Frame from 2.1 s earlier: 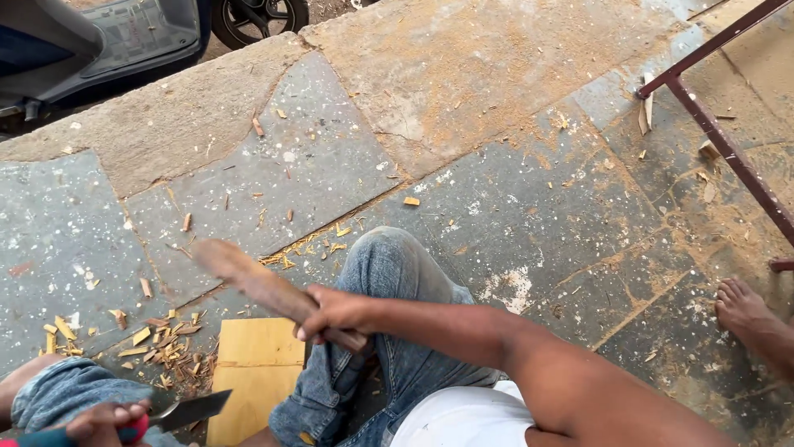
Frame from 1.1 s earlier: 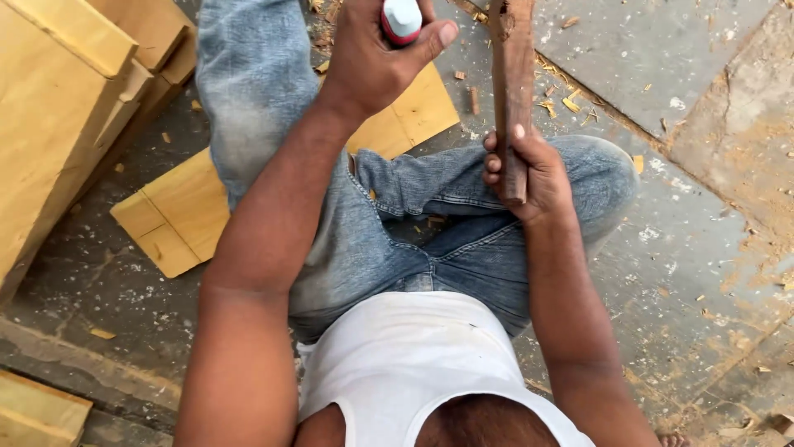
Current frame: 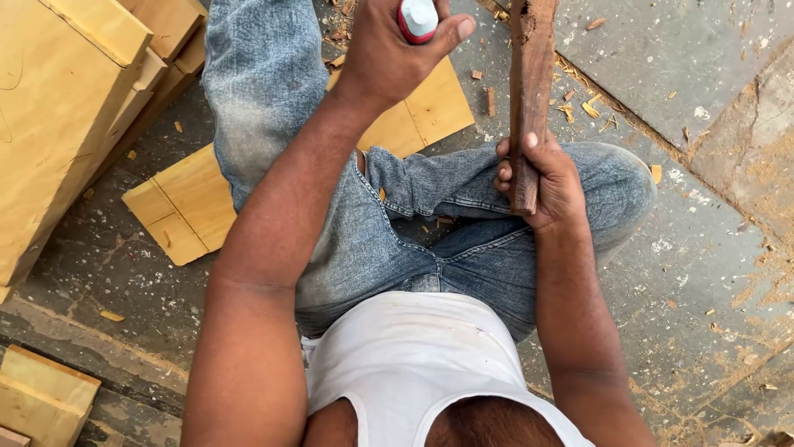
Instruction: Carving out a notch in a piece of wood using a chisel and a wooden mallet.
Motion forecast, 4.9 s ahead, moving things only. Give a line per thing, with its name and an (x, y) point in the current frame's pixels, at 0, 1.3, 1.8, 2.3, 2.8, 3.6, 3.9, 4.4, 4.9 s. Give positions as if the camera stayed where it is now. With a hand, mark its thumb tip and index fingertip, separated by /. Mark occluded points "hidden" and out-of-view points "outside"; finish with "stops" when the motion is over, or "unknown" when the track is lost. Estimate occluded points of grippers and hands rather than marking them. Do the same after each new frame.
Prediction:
dark wooden mallet: (530, 81) outside (442, 8) (532, 45) (552, 60) (573, 66) (582, 67) outside outside
chisel with red and blue handle: (418, 20) (405, 34) (411, 31) (418, 27) (418, 32) (416, 27) (426, 39) (424, 44) (407, 8)
left hand: (471, 24)/(442, 26) (440, 36)/(449, 26) (436, 46)/(433, 41) (470, 28)/(435, 36) (467, 39)/(437, 42) (467, 34)/(436, 40) (474, 43)/(442, 49) (456, 49)/(459, 33) (448, 57)/(452, 33)
right hand: (529, 136)/(518, 120) (483, 140)/(504, 22) (477, 154)/(495, 45) (517, 176)/(577, 78) (529, 184)/(596, 93) (539, 190)/(630, 90) (541, 199)/(647, 90) (488, 149)/(512, 36) (494, 175)/(507, 66)

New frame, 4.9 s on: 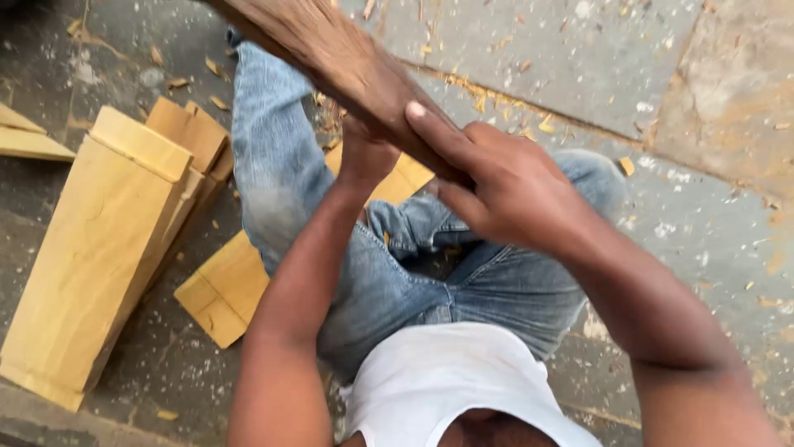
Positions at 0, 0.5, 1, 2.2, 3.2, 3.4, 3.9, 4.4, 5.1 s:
dark wooden mallet: (341, 65) (419, 77) (467, 91) (479, 102) (430, 78) (384, 80) (493, 109) (498, 125) (391, 82)
chisel with red and blue handle: (364, 92) (350, 75) (388, 105) (383, 108) (373, 111) (374, 118) (375, 116) (387, 127) (387, 133)
left hand: (405, 115)/(401, 97) (377, 71)/(370, 84) (428, 98)/(404, 109) (424, 100)/(399, 115) (398, 111)/(386, 113) (409, 116)/(406, 105) (418, 108)/(393, 117) (431, 127)/(406, 133) (421, 128)/(416, 116)
right hand: (453, 187)/(423, 102) (462, 187)/(463, 100) (496, 194)/(516, 103) (496, 198)/(525, 91) (475, 193)/(491, 92) (464, 192)/(452, 117) (504, 209)/(536, 121) (502, 212)/(535, 126) (478, 204)/(455, 128)

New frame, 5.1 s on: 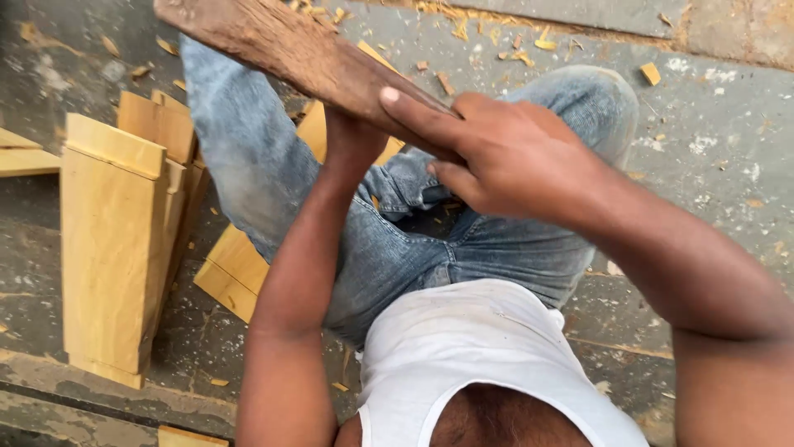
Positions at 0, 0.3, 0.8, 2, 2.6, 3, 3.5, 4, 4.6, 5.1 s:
dark wooden mallet: (304, 60) (286, 64) (386, 62) (415, 67) (376, 71) (330, 53) (351, 63) (403, 75) (323, 80) (416, 28)
chisel with red and blue handle: (350, 109) (351, 111) (352, 115) (370, 114) (358, 107) (352, 103) (344, 98) (373, 120) (376, 116) (379, 113)
left hand: (393, 93)/(384, 81) (399, 107)/(386, 91) (392, 100)/(371, 109) (406, 104)/(395, 103) (407, 107)/(407, 101) (406, 109)/(402, 95) (377, 101)/(372, 89) (405, 109)/(391, 117) (408, 121)/(402, 105) (409, 97)/(399, 106)
right hand: (441, 169)/(386, 93) (427, 175)/(385, 95) (464, 186)/(449, 79) (484, 191)/(483, 59) (477, 205)/(477, 58) (455, 180)/(417, 84) (455, 186)/(433, 92) (478, 192)/(469, 83) (451, 186)/(407, 118) (459, 106)/outside

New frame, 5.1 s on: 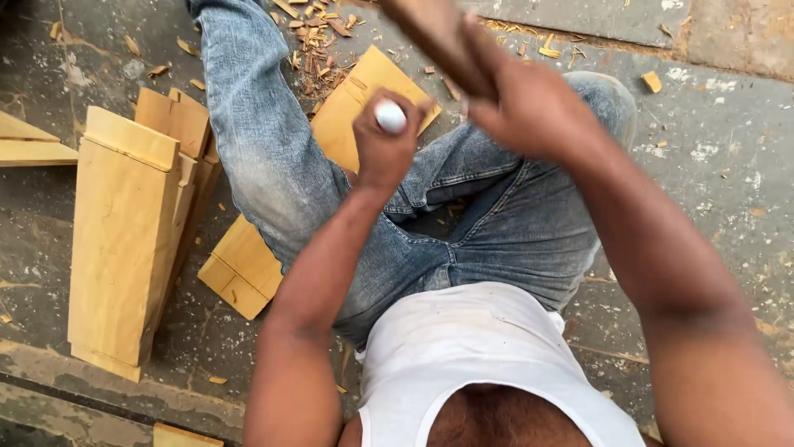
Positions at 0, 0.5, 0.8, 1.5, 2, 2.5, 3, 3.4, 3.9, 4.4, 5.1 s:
dark wooden mallet: (432, 35) outside stops
chisel with red and blue handle: (390, 117) (427, 112) (424, 51) (384, 69) (412, 67) (452, 122) (427, 130) (457, 155) (457, 151) (451, 155) (451, 162)
yellow notched wooden plank: (341, 130) (341, 130) (341, 130) (301, 203) (305, 210) (319, 175) stops
left hand: (421, 102)/(410, 111) (468, 173)/(479, 155) (240, 218)/(197, 221) (262, 298)/(258, 303) (236, 299)/(241, 306) (175, 287)/(173, 294) (359, 153)/(326, 114) (368, 159)/(333, 116) (366, 154)/(334, 112) (367, 157)/(336, 114) (367, 154)/(341, 114)
right hand: (469, 113)/(477, 10) (441, 88)/(422, 96) (409, 71)/(410, 48) (363, 75)/(364, 55) (397, 73)/(397, 69) (431, 138)/(438, 111) (459, 164)/(446, 128) (488, 183)/(478, 152) (487, 179)/(476, 149) (479, 187)/(473, 158) (480, 193)/(470, 163)

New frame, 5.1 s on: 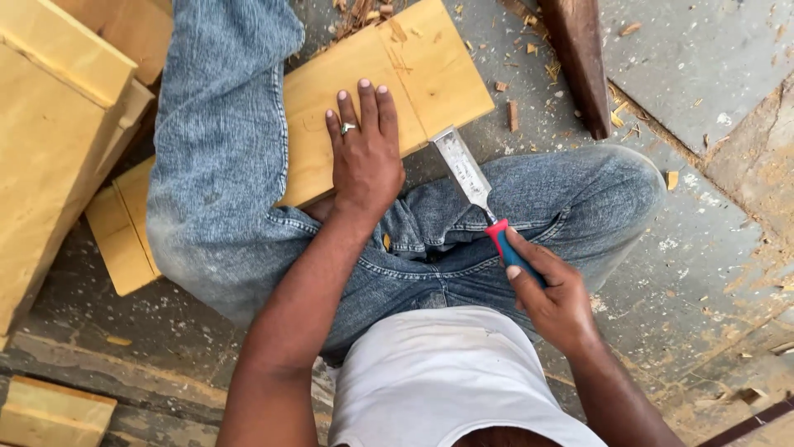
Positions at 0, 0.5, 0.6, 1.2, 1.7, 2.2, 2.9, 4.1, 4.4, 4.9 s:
chisel with red and blue handle: (491, 220) (482, 206) (483, 207) (472, 186) (456, 148) (444, 125) (458, 149) (427, 112) (420, 103) outside
yellow notched wooden plank: (310, 134) (310, 134) (310, 134) (310, 134) (310, 134) (310, 134) (310, 134) (310, 134) (310, 134) (289, 106)
left hand: (385, 145)/(378, 88) (383, 138)/(376, 85) (382, 141)/(374, 83) (378, 139)/(376, 84) (379, 133)/(372, 76) (378, 134)/(370, 76) (376, 121)/(366, 62) (369, 119)/(361, 70) (365, 115)/(357, 63) (385, 89)/(349, 55)
right hand: (512, 270)/(511, 232) (496, 256)/(497, 219) (503, 260)/(502, 224) (490, 242)/(491, 208) (469, 195)/(469, 161) (460, 178)/(462, 143) (473, 195)/(472, 159) (440, 148)/(440, 113) (438, 154)/(438, 117) (463, 68)/(495, 39)

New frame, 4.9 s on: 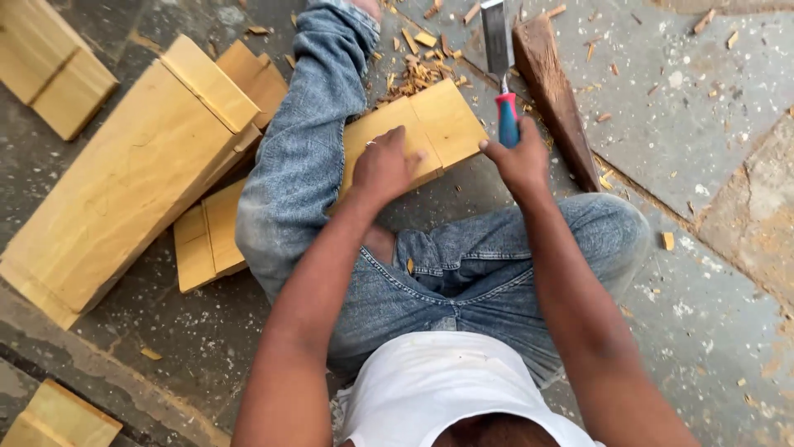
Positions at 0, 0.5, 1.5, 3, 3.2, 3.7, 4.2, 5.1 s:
chisel with red and blue handle: (505, 89) (505, 97) (565, 89) (483, 170) (461, 177) (475, 184) hidden hidden
yellow notched wooden plank: (354, 168) (377, 152) (404, 148) (239, 295) stops
left hand: (423, 156)/(401, 137) (398, 130)/(377, 91) (437, 77)/(406, 68) (504, 214)/(519, 167) (498, 221)/(488, 175) (516, 203)/(503, 177) (492, 195)/(490, 164) (477, 197)/(478, 153)
right hand: (481, 149)/(504, 132) (472, 160)/(492, 134) (507, 124)/(535, 103) (577, 225)/(548, 190) (573, 212)/(557, 200) (550, 187)/(534, 175) (373, 213)/(400, 194) (419, 223)/(401, 182)

